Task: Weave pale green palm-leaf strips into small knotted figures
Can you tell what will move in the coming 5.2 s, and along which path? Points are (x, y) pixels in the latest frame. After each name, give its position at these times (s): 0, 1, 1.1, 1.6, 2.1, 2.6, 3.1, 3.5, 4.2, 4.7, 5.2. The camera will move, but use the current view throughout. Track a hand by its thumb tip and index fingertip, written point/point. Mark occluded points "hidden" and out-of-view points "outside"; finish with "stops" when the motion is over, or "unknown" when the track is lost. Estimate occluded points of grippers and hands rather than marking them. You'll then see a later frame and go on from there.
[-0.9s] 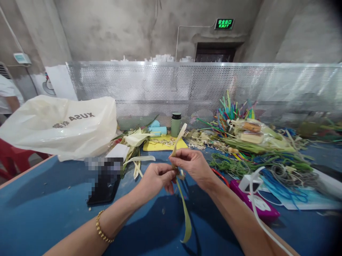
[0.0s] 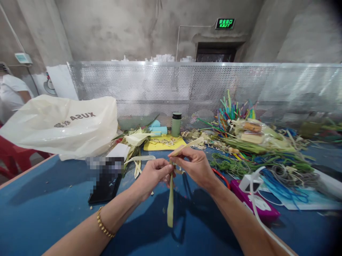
pale green palm-leaf weaving: (173, 166) (165, 161) (165, 161) (166, 158) (165, 158) (167, 158) (167, 159) (168, 160) (166, 160) (167, 160) (167, 157)
left hand: (176, 166)/(173, 173) (167, 157)/(166, 165) (167, 158)/(167, 165) (166, 155)/(166, 163) (165, 154)/(164, 162) (170, 158)/(170, 163) (172, 160)/(171, 163) (170, 162)/(168, 166) (166, 160)/(164, 164) (167, 158)/(164, 162) (167, 155)/(163, 160)
right hand: (171, 158)/(170, 158) (171, 169)/(164, 167) (172, 169)/(164, 166) (172, 169)/(165, 162) (178, 158)/(172, 157) (171, 163)/(171, 170) (171, 164)/(171, 169) (171, 166)/(170, 169) (172, 166)/(172, 170) (174, 166)/(175, 171) (174, 162)/(179, 167)

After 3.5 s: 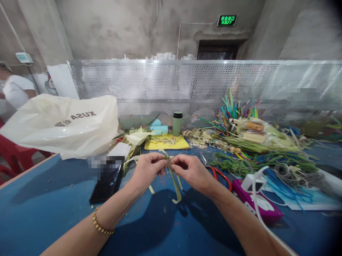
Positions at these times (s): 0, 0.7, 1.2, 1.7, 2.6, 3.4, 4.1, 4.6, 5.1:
pale green palm-leaf weaving: (169, 159) (167, 159) (168, 159) (169, 157) (160, 164) (159, 161) (163, 163) (160, 165) (163, 163)
left hand: (171, 161)/(169, 165) (168, 159)/(166, 163) (169, 158)/(166, 161) (168, 155)/(164, 159) (160, 159)/(157, 162) (160, 157)/(157, 161) (165, 160)/(161, 163) (161, 159)/(156, 161) (162, 159)/(159, 161)
right hand: (172, 165)/(171, 169) (173, 165)/(173, 169) (175, 165)/(176, 170) (176, 161)/(180, 166) (167, 174)/(158, 166) (166, 173)/(161, 171) (169, 167)/(168, 166) (164, 178)/(161, 176) (170, 167)/(171, 170)

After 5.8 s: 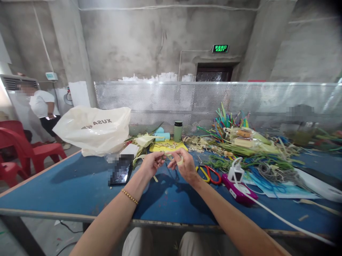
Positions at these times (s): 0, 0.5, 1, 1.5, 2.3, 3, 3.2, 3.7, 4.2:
left hand: (164, 154)/(164, 154) (162, 153)/(163, 153) (166, 155)/(167, 154) (165, 155)/(165, 155) (164, 155)/(164, 155) (163, 154)/(164, 154) (163, 154)/(163, 154) (167, 152)/(165, 157) (171, 155)/(171, 159)
right hand: (173, 152)/(172, 155) (168, 159)/(167, 160) (170, 157)/(168, 158) (168, 162)/(166, 163) (169, 164)/(164, 163) (171, 160)/(165, 156) (170, 163)/(164, 161) (169, 160)/(164, 160) (172, 154)/(173, 157)

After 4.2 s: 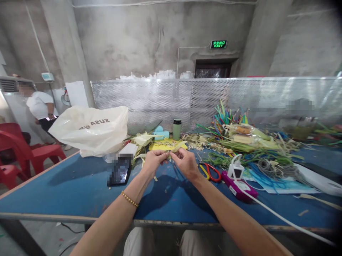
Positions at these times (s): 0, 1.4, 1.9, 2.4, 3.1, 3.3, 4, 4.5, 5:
right hand: (171, 153)/(172, 155) (172, 153)/(173, 155) (172, 152)/(174, 155) (174, 152)/(175, 159) (172, 157)/(173, 162) (172, 158)/(174, 162) (175, 159)/(173, 159) stops

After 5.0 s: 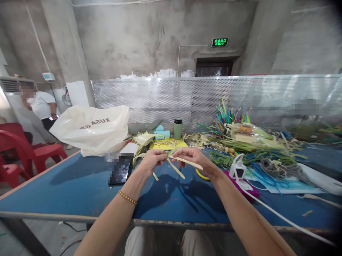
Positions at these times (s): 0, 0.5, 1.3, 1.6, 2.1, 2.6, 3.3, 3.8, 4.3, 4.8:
right hand: (177, 157)/(174, 158) (174, 158)/(172, 158) (179, 154)/(174, 156) (174, 159)/(172, 162) (171, 157)/(178, 166) (172, 152)/(177, 157) (171, 156)/(172, 157) (173, 154)/(175, 157) (175, 155)/(175, 157) (176, 155)/(172, 155)

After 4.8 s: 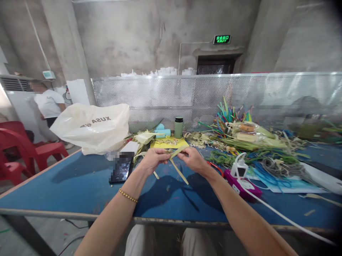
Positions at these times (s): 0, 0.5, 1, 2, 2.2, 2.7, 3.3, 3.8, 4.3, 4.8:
right hand: (176, 154)/(172, 153) (178, 154)/(175, 156) (178, 155)/(174, 155) (178, 157)/(173, 156) (178, 156)/(175, 155) (180, 160)/(178, 159) (175, 155)/(175, 158) stops

